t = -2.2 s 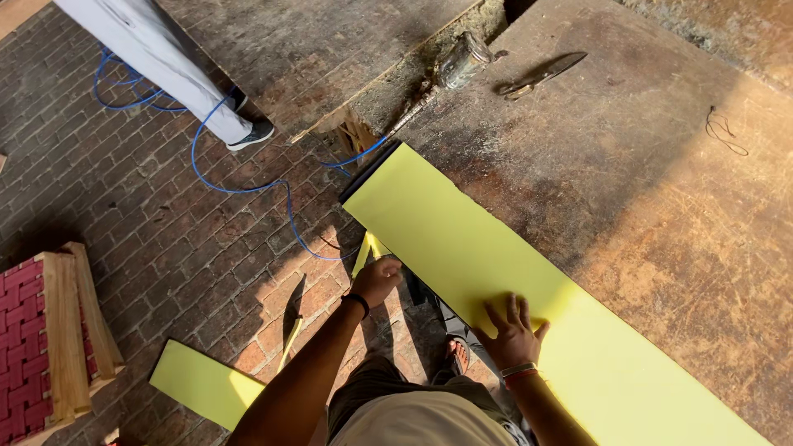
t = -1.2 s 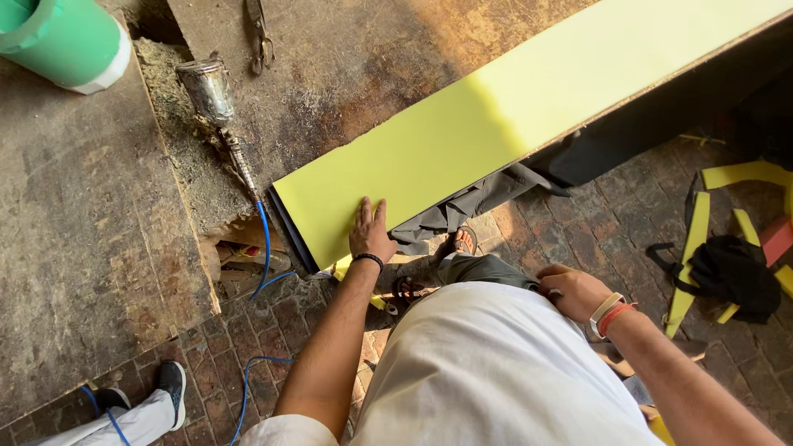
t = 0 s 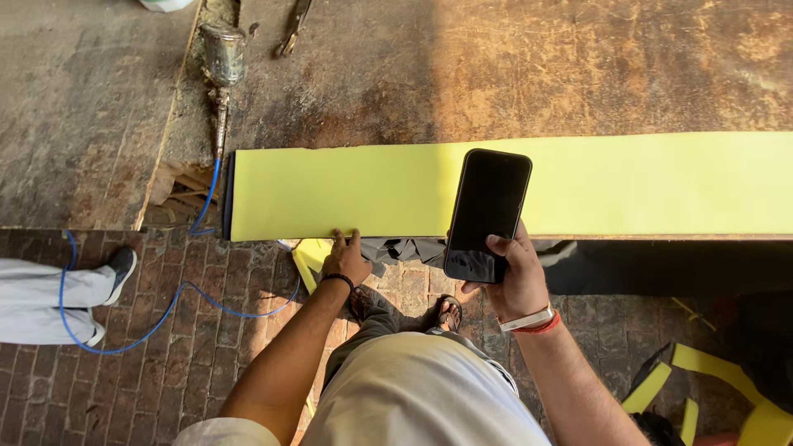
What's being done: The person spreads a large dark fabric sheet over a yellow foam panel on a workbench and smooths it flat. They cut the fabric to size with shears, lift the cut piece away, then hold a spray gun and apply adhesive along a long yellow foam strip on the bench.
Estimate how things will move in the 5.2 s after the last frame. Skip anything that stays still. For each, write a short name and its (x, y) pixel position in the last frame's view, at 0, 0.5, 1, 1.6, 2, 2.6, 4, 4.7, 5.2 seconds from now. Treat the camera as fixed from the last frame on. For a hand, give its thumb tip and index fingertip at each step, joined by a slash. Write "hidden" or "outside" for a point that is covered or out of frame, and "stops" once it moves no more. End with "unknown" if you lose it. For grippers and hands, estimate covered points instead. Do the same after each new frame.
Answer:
black smartphone: (488, 216) (425, 209) (386, 210) (357, 232) (353, 218) (382, 206) (375, 193) (371, 195) (369, 189)
left hand: (368, 264)/(352, 227) (341, 254)/(327, 223) (351, 252)/(340, 204) (323, 237)/(340, 230) (309, 244)/(330, 232) (321, 232)/(324, 230) stops
right hand: (490, 244)/(483, 205) (438, 227)/(423, 199) (392, 228)/(388, 201) (357, 252)/(366, 222) (355, 244)/(360, 209) (385, 237)/(386, 198) (377, 218)/(376, 189) (376, 204)/(371, 188) (376, 192)/(369, 182)

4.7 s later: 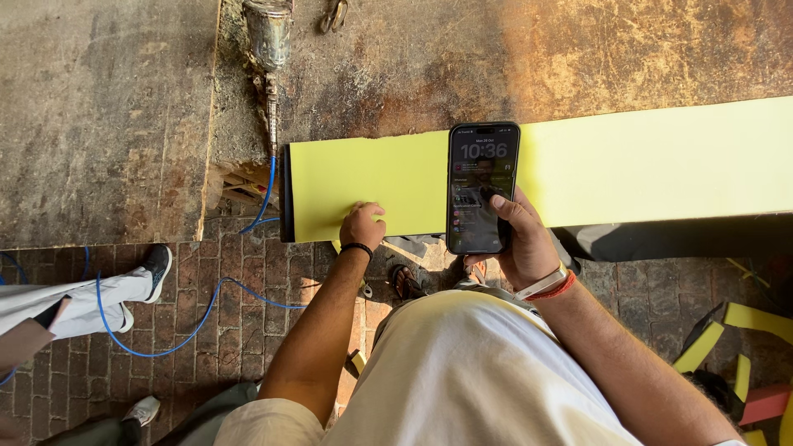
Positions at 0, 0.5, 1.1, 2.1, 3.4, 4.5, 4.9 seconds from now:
black smartphone: (482, 188) (481, 182) (483, 171) (469, 159) hidden hidden hidden
glue-crusted metal spray gun: (269, 59) (269, 59) (269, 59) hidden outside (109, 143) (271, 96)
left hand: (377, 222)/(381, 214) (377, 222)/(381, 215) (377, 218)/(380, 214) (323, 178)/(311, 164) outside (170, 149)/(83, 125) (299, 104)/(235, 101)
right hand: (495, 199)/(475, 178) (498, 186)/(473, 173) (497, 218)/(484, 163) (462, 232)/(466, 155) (470, 230)/(486, 234) (383, 257)/(380, 222) (309, 181)/(334, 140)

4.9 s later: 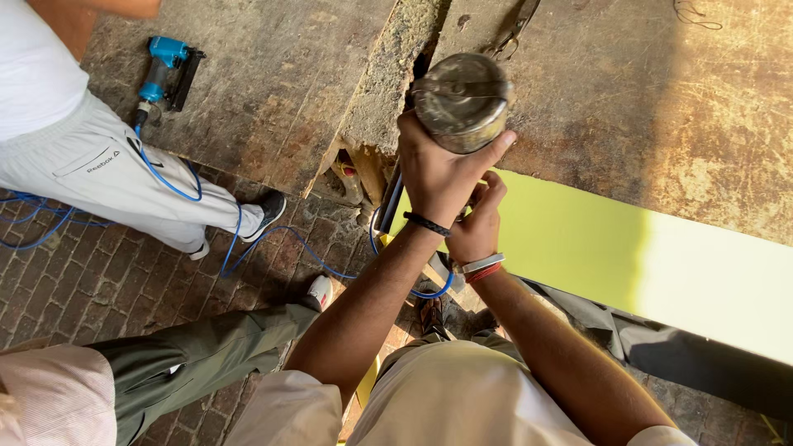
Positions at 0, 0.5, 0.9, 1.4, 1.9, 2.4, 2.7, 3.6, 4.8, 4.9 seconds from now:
glue-crusted metal spray gun: (461, 118) (594, 99) (534, 212) (543, 178) (773, 279) outside outside outside outside outside
blue air hose: (428, 295) (450, 304) (408, 341) (419, 352) (508, 388) outside outside outside outside outside
left hand: (503, 139)/(434, 111) (437, 301)/(425, 312) (390, 317)/(379, 309) (386, 325)/(369, 312) (473, 347)/(458, 329) (650, 416)/(627, 391) (755, 437)/(730, 418) outside outside outside
right hand: (444, 200)/(484, 173) (550, 163)/(571, 136) (515, 264)/(517, 256) (513, 235)/(543, 209) (682, 310)/(692, 295) outside outside outside outside outside

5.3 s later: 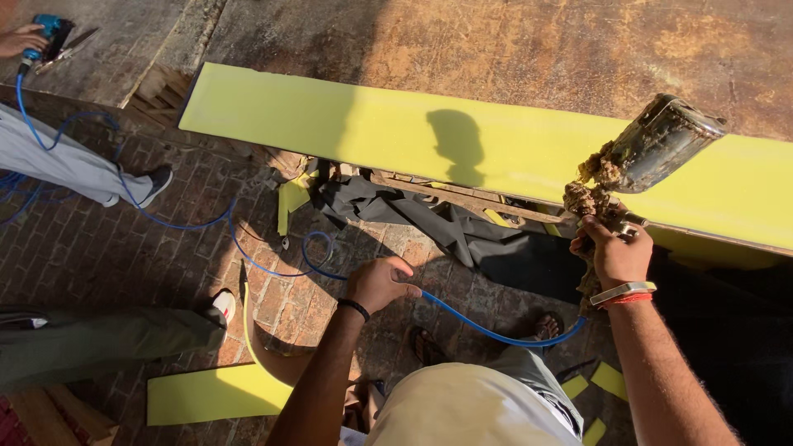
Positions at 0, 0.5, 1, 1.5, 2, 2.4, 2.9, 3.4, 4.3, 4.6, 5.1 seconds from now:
glue-crusted metal spray gun: (622, 171) (391, 88) (254, 38) (313, 60) (394, 126) (479, 196) (670, 254) outside outside outside (512, 136)
blue air hose: (458, 316) (335, 259) (264, 210) (274, 210) (285, 249) (329, 271) (436, 300) (527, 325) (612, 336) (586, 345) (393, 276)
left hand: (421, 295)/(407, 275) (295, 256)/(280, 245) (228, 221)/(214, 218) (255, 198)/(250, 185) (266, 225)/(269, 205) (316, 238)/(319, 215) (417, 257)/(417, 232) (499, 282)/(499, 256) (571, 291)/(564, 284) (551, 295)/(552, 283) (360, 241)/(358, 226)
right hand: (589, 218)/(591, 218) (386, 137)/(389, 139) (260, 87)/(268, 70) (304, 113)/(315, 109) (367, 177)/(381, 167) (428, 227)/(449, 212) (593, 275)/(625, 261) (775, 334)/outside outside outside (486, 186)/(489, 184)

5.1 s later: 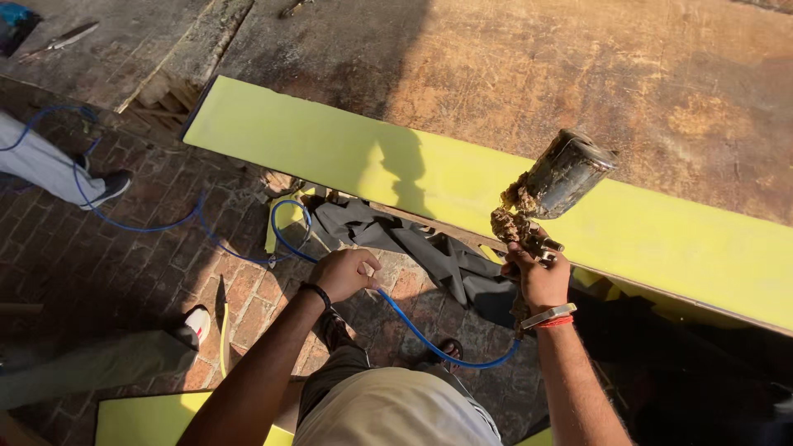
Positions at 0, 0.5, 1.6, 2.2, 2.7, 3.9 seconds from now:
glue-crusted metal spray gun: (543, 198) (234, 114) (9, 144) outside hidden hidden
blue air hose: (411, 327) (225, 296) (29, 174) stops
large dark fabric sheet: (489, 287) (489, 287) (489, 287) (489, 287) (489, 287) (493, 312)
left hand: (376, 285)/(374, 269) (189, 286)/(184, 276) (43, 112)/(52, 114) (46, 67)/(54, 66) (138, 109)/(155, 127) (399, 269)/(410, 258)
right hand: (513, 244)/(515, 241) (236, 169)/(248, 157) (56, 157)/(65, 154) outside (200, 195)/(221, 183) (401, 336)/(413, 334)

